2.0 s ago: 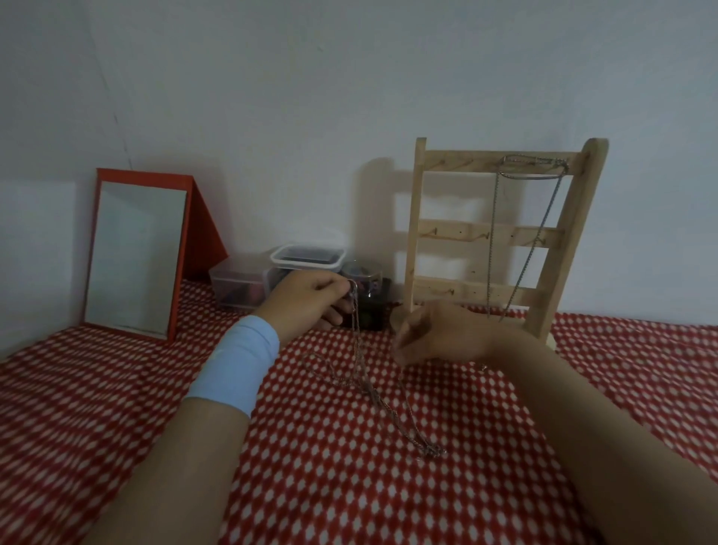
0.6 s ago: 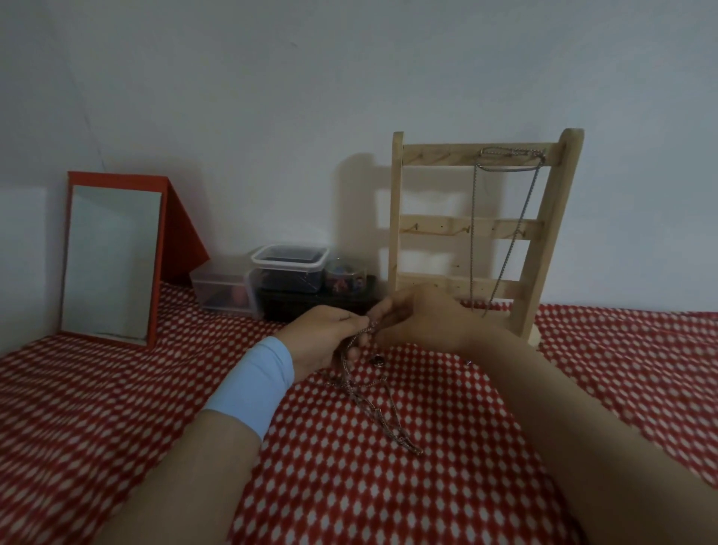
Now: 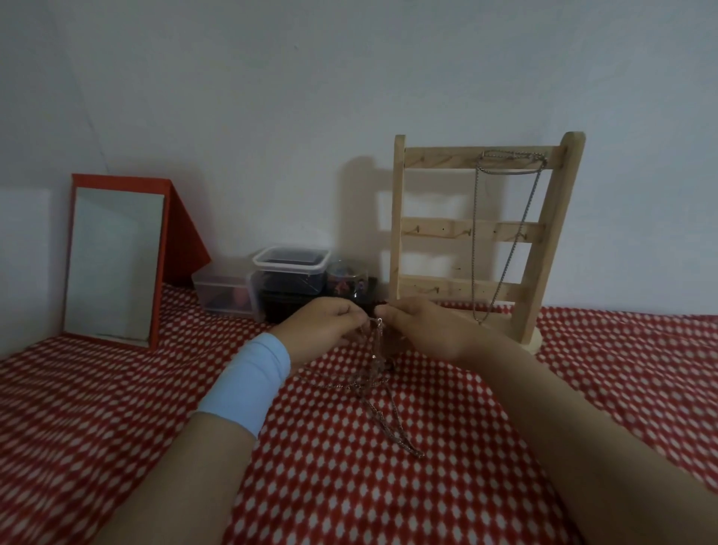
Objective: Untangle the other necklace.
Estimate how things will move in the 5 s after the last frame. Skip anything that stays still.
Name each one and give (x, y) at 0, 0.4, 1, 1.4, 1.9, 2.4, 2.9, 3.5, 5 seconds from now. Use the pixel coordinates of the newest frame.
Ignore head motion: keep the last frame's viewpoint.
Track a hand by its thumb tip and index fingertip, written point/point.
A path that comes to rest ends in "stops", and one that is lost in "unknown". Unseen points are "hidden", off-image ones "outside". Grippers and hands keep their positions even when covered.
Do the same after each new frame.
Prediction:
silver necklace with ring pendant: (374, 357) (373, 364) (369, 362) stops
left hand: (366, 314)/(374, 329) (367, 303)/(372, 312) (368, 312)/(375, 321) (364, 309)/(373, 324) (371, 302)/(373, 316) (363, 305)/(370, 334) (361, 310)/(371, 341) (362, 310)/(375, 334) (366, 306)/(373, 309)
right hand: (376, 305)/(378, 336) (375, 312)/(382, 337) (382, 312)/(377, 323) (377, 313)/(374, 319) (377, 316)/(364, 329) (372, 314)/(368, 325) (367, 320)/(367, 318) (369, 311)/(370, 324) (367, 310)/(364, 316)

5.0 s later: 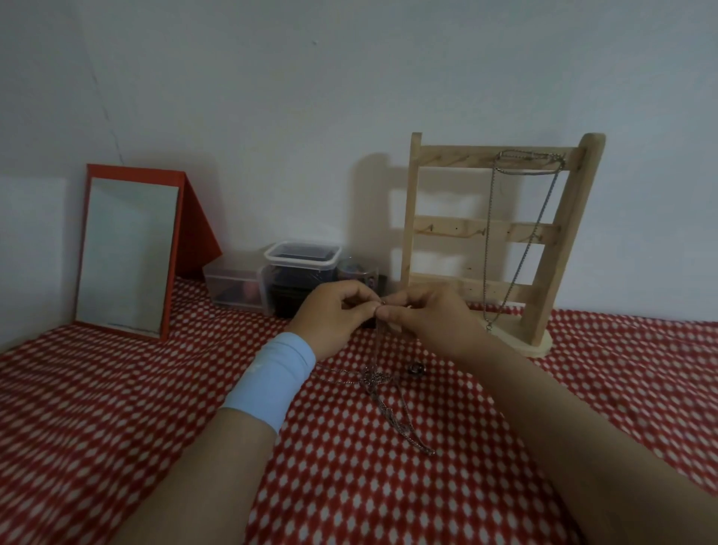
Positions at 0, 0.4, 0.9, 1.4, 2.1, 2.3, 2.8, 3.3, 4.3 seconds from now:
silver necklace with ring pendant: (376, 360) (377, 359) (375, 363) (386, 338) (394, 320) (393, 329) (391, 324) (362, 343) (335, 379)
thin silver chain necklace: (395, 416) (395, 415) (396, 415) (395, 407) (398, 394) (397, 395) (396, 395) (389, 398) (396, 413)
left hand: (378, 303)/(384, 306) (374, 296)/(380, 300) (372, 325)/(374, 329) (356, 275)/(356, 288) (358, 267)/(353, 270) (355, 300)/(349, 299) (365, 287)/(350, 311) (334, 258)/(326, 314) (228, 346)/(231, 363)
right hand: (379, 306)/(376, 312) (379, 300)/(377, 311) (376, 318)/(375, 327) (406, 286)/(403, 302) (422, 281)/(435, 291) (422, 279)/(426, 282) (409, 276)/(413, 277) (408, 283)/(393, 290) (331, 288)/(321, 306)

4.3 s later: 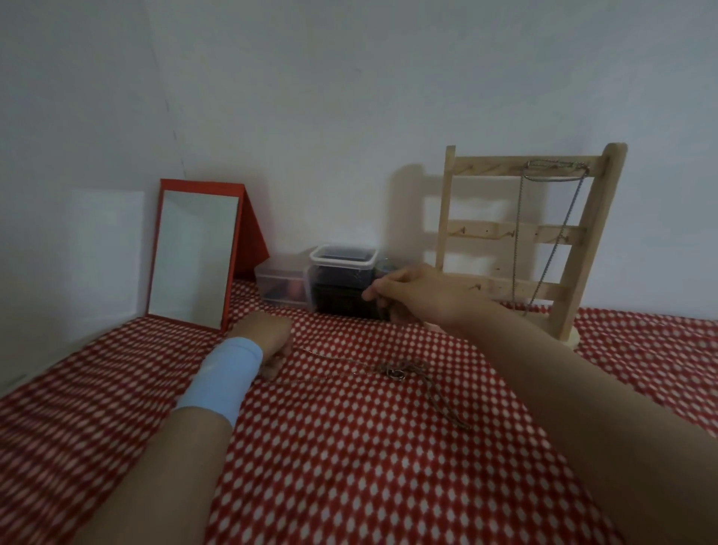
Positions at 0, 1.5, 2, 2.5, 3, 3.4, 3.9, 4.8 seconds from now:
silver necklace with ring pendant: (376, 366) (339, 367) (361, 363) (355, 353) (381, 369) (407, 364) (406, 364) (416, 334)
thin silver chain necklace: (435, 393) (439, 404) (438, 395) (462, 372) (464, 359) (476, 366) (460, 353) (453, 340)
left hand: (283, 335)/(284, 350) (243, 347)/(236, 345) (330, 362)/(337, 367) (319, 344)/(319, 353) (404, 352)/(406, 358) (425, 342)/(441, 349) (429, 348)/(430, 338) (414, 306)/(421, 321)
right hand: (375, 283)/(366, 299) (386, 368)/(370, 355) (401, 337)/(396, 351) (412, 324)/(407, 335) (432, 322)/(427, 328) (477, 373)/(491, 374) (436, 333)/(431, 342) (440, 317)/(438, 331)

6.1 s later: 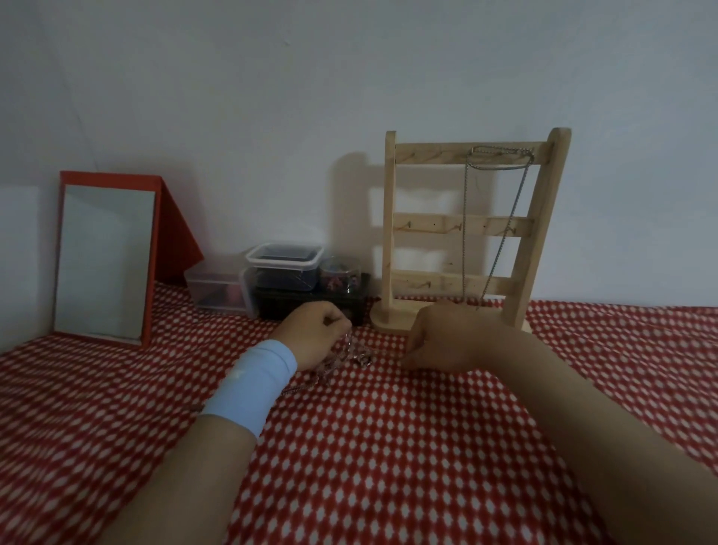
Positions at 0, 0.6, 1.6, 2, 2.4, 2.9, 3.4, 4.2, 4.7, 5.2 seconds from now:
silver necklace with ring pendant: (346, 355) (354, 360) (356, 335) (353, 324) (361, 334) (355, 336) (341, 315) (337, 322) (341, 314) (347, 311)
thin silver chain necklace: (387, 362) hidden (398, 354) (390, 347) (391, 353) (391, 351) (393, 341) (404, 340) (399, 338) (402, 345)
left hand: (349, 318)/(350, 327) (355, 359)/(348, 357) (354, 315)/(362, 330) (344, 329)/(344, 346) (357, 308)/(362, 312) (348, 294)/(355, 305) (330, 279)/(334, 299) (331, 284)/(335, 293) (345, 317)/(337, 307) (350, 302)/(345, 304)
right hand: (396, 356)/(401, 358) (369, 333)/(358, 332) (372, 295)/(366, 320) (377, 281)/(364, 302) (374, 275)/(370, 305) (361, 308)/(362, 316) (368, 289)/(368, 311) (372, 305)/(367, 316) (371, 289)/(365, 314) (354, 312)/(363, 319)

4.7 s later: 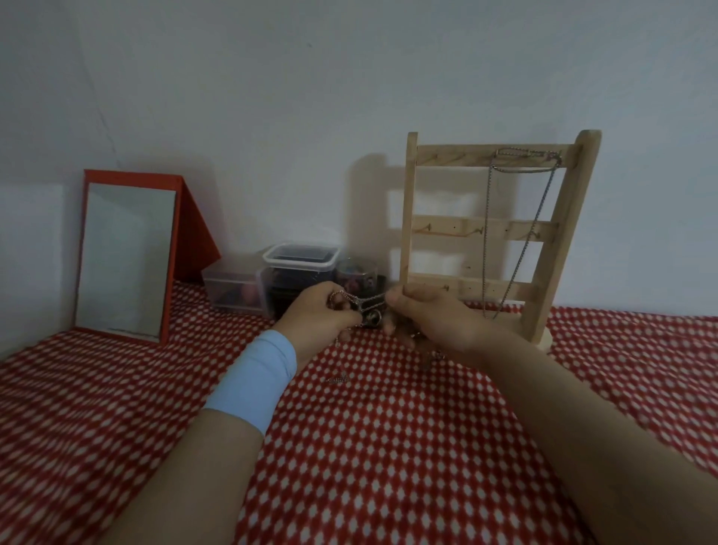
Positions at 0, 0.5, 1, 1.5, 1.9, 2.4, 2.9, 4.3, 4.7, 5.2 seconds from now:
silver necklace with ring pendant: (359, 317) (366, 313) (351, 318) (371, 355) (353, 325) (344, 361) (343, 370) stops
thin silver chain necklace: (417, 343) (421, 349) (423, 345) (413, 356) (392, 341) (403, 337) (448, 335) (403, 361) (398, 361) (382, 331)
left hand: (362, 320)/(354, 309) (368, 304)/(363, 306) (342, 308)/(338, 301) (379, 330)/(391, 317) (348, 289)/(352, 298) (355, 291)/(362, 311) (360, 315)/(365, 334) (359, 296)/(368, 297) (366, 318)/(370, 323) (345, 298)/(357, 305)
right hand: (389, 292)/(384, 317) (373, 314)/(381, 322) (389, 295)/(376, 312) (378, 311)/(374, 321) (386, 320)/(382, 326) (391, 302)/(390, 318) (403, 302)/(394, 301) (393, 286)/(392, 303) (399, 282)/(385, 297) (434, 260)/(412, 264)

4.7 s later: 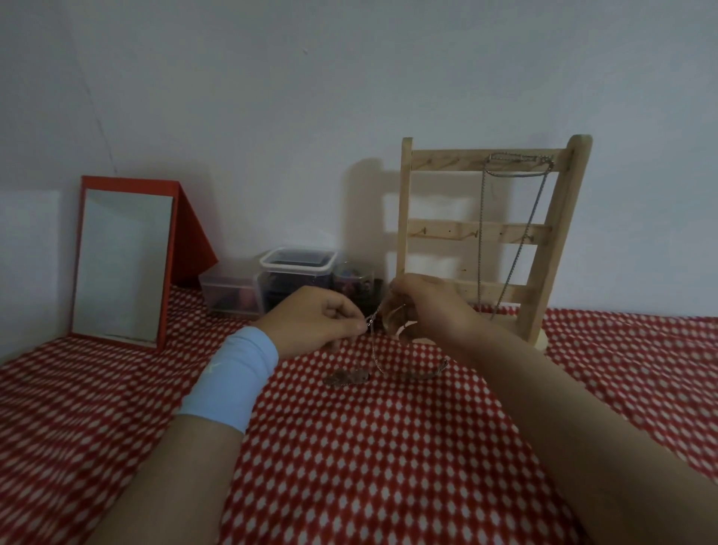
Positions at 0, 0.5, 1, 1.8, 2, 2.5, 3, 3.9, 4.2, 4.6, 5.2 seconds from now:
silver necklace with ring pendant: (347, 378) (347, 378) (347, 378) (347, 378) (342, 379) (333, 383) (354, 327) (351, 416) (344, 377) (362, 317) (356, 347)
thin silver chain necklace: (393, 365) (378, 336) (362, 319) (398, 344) (417, 435) (408, 428) stops
left hand: (363, 322)/(366, 326) (342, 302)/(353, 309) (340, 305)/(338, 316) (345, 331)/(351, 351) (365, 384)/(368, 396) (338, 376)/(342, 371) (345, 348)/(357, 350) (351, 377)/(352, 364) (353, 320)/(350, 325) (322, 265)/(320, 279) (274, 344)/(264, 350)
right hand: (396, 285)/(382, 300) (430, 264)/(408, 267) (375, 323)/(379, 331) (412, 346)/(428, 362) (438, 380)/(465, 399) (352, 374)/(354, 372) (391, 285)/(381, 296) (375, 346)/(391, 362) (344, 352)/(340, 353) (358, 313)/(345, 328) (362, 333)/(348, 341)

